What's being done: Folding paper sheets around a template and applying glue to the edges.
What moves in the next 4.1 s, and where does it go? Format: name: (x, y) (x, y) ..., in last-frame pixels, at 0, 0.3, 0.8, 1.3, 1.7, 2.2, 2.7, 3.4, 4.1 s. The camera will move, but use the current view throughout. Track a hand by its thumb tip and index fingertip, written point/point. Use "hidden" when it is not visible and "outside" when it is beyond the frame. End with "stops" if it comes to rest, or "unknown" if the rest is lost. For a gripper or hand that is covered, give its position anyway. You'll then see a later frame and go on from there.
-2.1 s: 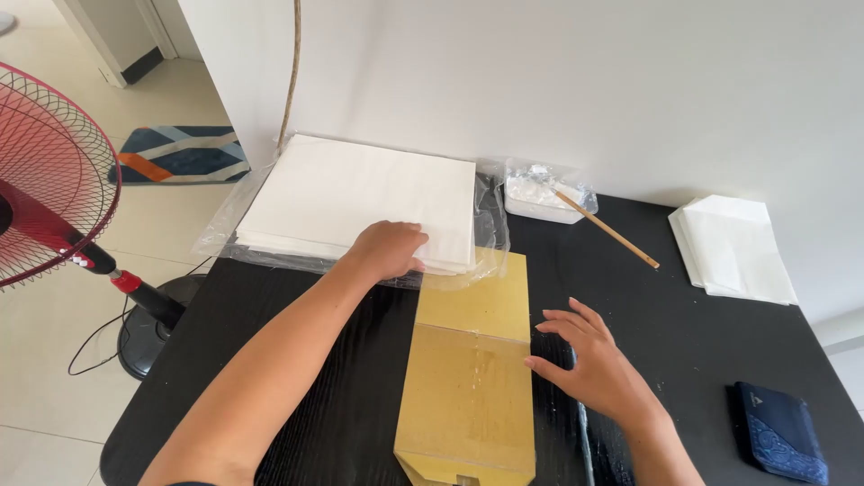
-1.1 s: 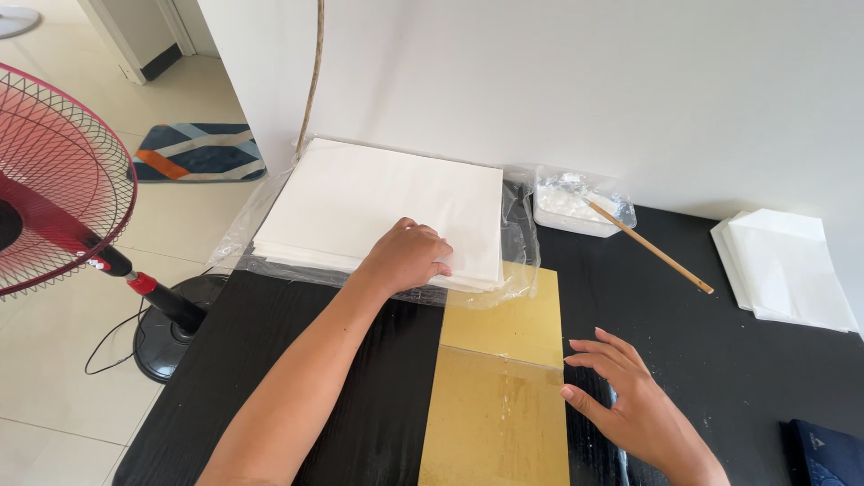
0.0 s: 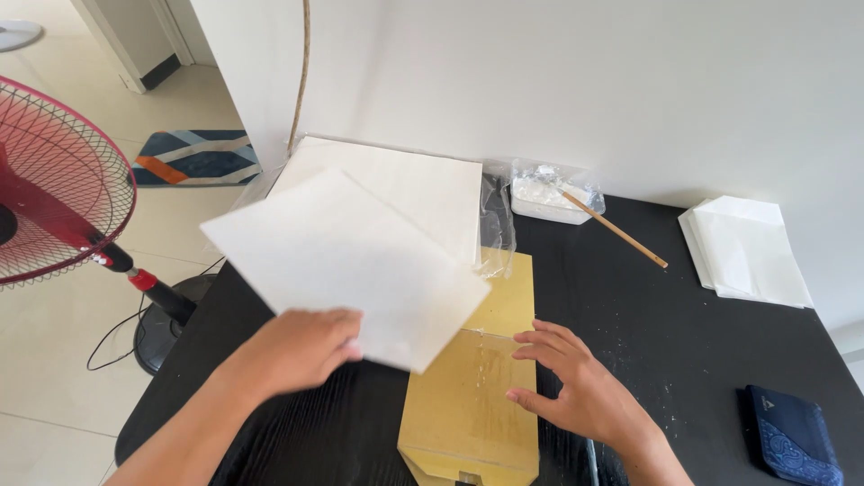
white paper sheet: (346, 267) (296, 358) (292, 392) (348, 432) (375, 431) (393, 424) (393, 417) stops
yellow cardboard template: (475, 367) (475, 367) (484, 360) (485, 357) (478, 359) (468, 352) stops
left hand: (356, 353)/(336, 351) (295, 469)/(262, 471) (305, 436)/(298, 364) (355, 465)/(352, 399) (356, 436)/(355, 385) (364, 425)/(385, 371) (380, 412)/(384, 367) stops
right hand: (511, 396)/(511, 362) outside/(511, 462) (527, 443)/(537, 455) (540, 416)/(544, 423) (529, 469)/(524, 450) (501, 460)/(494, 445) (499, 450)/(493, 448) (501, 448)/(498, 450) (501, 451)/(498, 456)

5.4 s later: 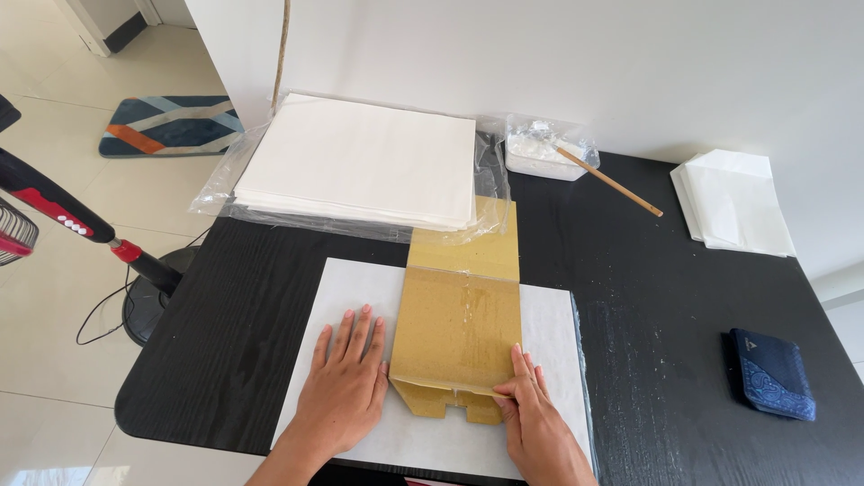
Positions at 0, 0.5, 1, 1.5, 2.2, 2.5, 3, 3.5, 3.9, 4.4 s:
white paper sheet: (394, 367) (395, 365) (384, 365) (381, 366) (380, 366) (374, 368) (411, 359) (449, 369) (452, 370) (454, 380)
yellow cardboard template: (460, 305) (464, 305) (445, 308) (459, 336) stops
left hand: (385, 368)/(382, 322) (386, 366)/(382, 320) (338, 480)/(326, 359) (362, 447)/(334, 341) (366, 479)/(330, 337) (336, 416)/(348, 316) (434, 316)/(429, 306) (448, 339)/(441, 285) (451, 339)/(433, 263) (460, 367)/(443, 279)
right hand: (503, 398)/(515, 349) (500, 399)/(514, 349) (483, 407)/(512, 351) (476, 422)/(490, 367) (489, 421)/(482, 396) (487, 422)/(480, 396) (482, 427)/(478, 401) (484, 431)/(480, 399) (487, 429)/(483, 406) (487, 430)/(482, 411)

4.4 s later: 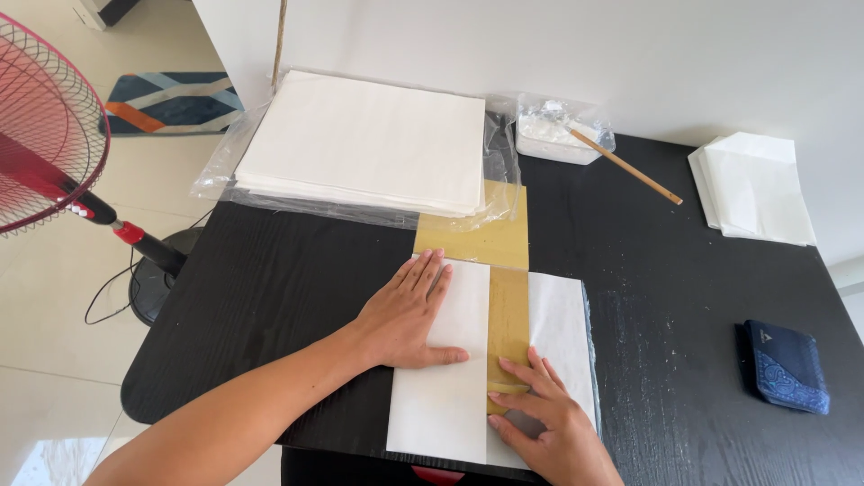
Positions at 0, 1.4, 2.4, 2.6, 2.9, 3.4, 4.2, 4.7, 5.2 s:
white paper sheet: (462, 370) (465, 366) (475, 359) (476, 357) (476, 358) (475, 361) (477, 361) (479, 360) (471, 359)
left hand: (468, 357)/(451, 267) outside/(454, 424) (459, 372)/(471, 292) (461, 375)/(471, 293) (460, 380)/(471, 293) (457, 383)/(471, 294) (456, 384)/(469, 296) (459, 385)/(473, 294) (465, 388)/(483, 291)
right hand: (495, 421)/(490, 402) (469, 309)/(507, 307) (531, 290)/(548, 267) (524, 292)/(543, 264) (527, 288)/(548, 262) (522, 292)/(540, 264) (563, 319)/(571, 330) (525, 299)/(526, 333) (505, 306)/(500, 333)

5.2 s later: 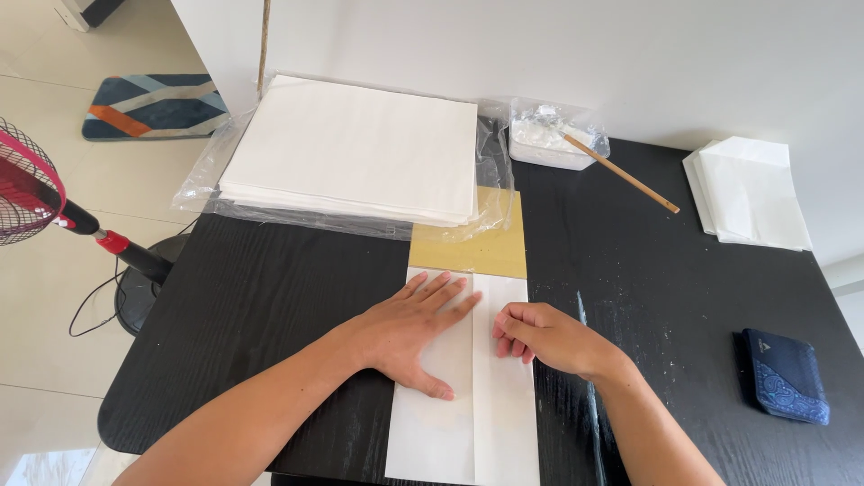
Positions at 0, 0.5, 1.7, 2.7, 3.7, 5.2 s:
white paper sheet: (466, 375) (464, 374) (459, 378) (462, 376) (472, 409) (468, 413)
left hand: (459, 408)/(477, 304) (501, 399)/(491, 313) (479, 334)/(487, 307) (478, 334)/(474, 272) (550, 425)/(580, 336) (542, 433)/(570, 368)
right hand: (500, 319)/(495, 346) (510, 322)/(496, 340) (519, 473)/(524, 419) (550, 484)/(584, 456) (574, 391)/(593, 339) (599, 379)/(632, 337)

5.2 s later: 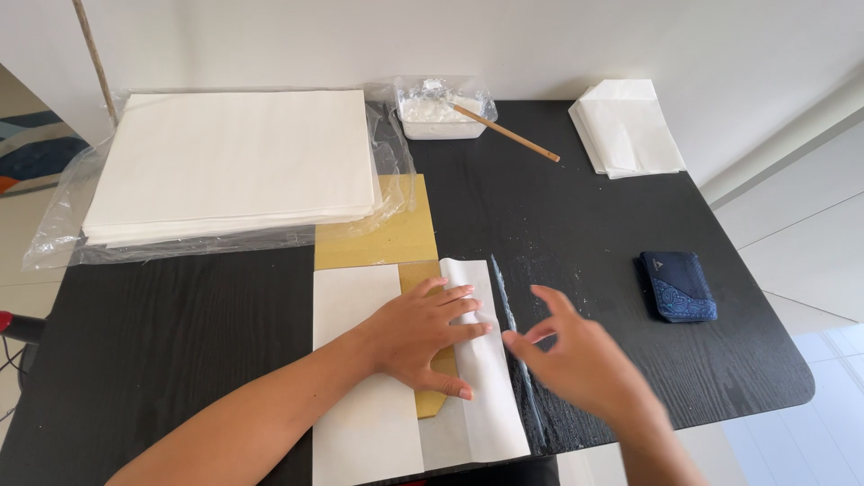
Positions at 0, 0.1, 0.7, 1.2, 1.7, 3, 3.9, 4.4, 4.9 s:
white paper sheet: (408, 398) (407, 399) (404, 397) (406, 380) stops
wooden glue brush: (504, 132) (504, 132) (504, 132) (500, 122) (495, 97) (640, 157) (617, 211) stops
left hand: (468, 399)/(489, 329) (469, 399)/(487, 330) (474, 393)/(497, 325) (473, 386)/(498, 321) (470, 349)/(495, 325) (475, 382)/(490, 306) (484, 373)/(491, 300) stops
right hand: (505, 334)/(535, 286) (541, 314)/(553, 292) (520, 183)/(541, 168) (504, 122)/(499, 116) (508, 88)/(498, 94) (654, 135)/(651, 151) (574, 215)/(570, 223) (577, 216)/(571, 222) (570, 218)/(565, 224)

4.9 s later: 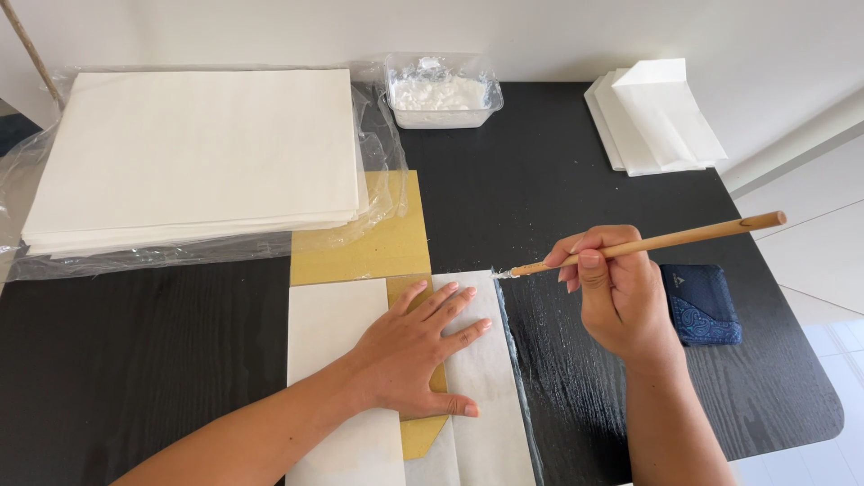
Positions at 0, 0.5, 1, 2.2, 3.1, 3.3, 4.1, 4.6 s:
wooden glue brush: (643, 246) (622, 249) (627, 251) (635, 249) (615, 247) (622, 247) (620, 251) (603, 249)
left hand: (480, 412)/(491, 325) (481, 413)/(490, 323) (480, 410)/(491, 323) (481, 410)/(491, 323) (481, 410)/(491, 323) (480, 408)/(491, 324) (480, 412)/(477, 307) (481, 411)/(478, 307)
right hand: (588, 249)/(580, 254) (568, 251)/(563, 255) (572, 252)/(567, 257) (580, 253)/(576, 262) (569, 254)/(567, 261) (573, 247)/(572, 254) (565, 251)/(561, 256) (561, 263)/(553, 262)

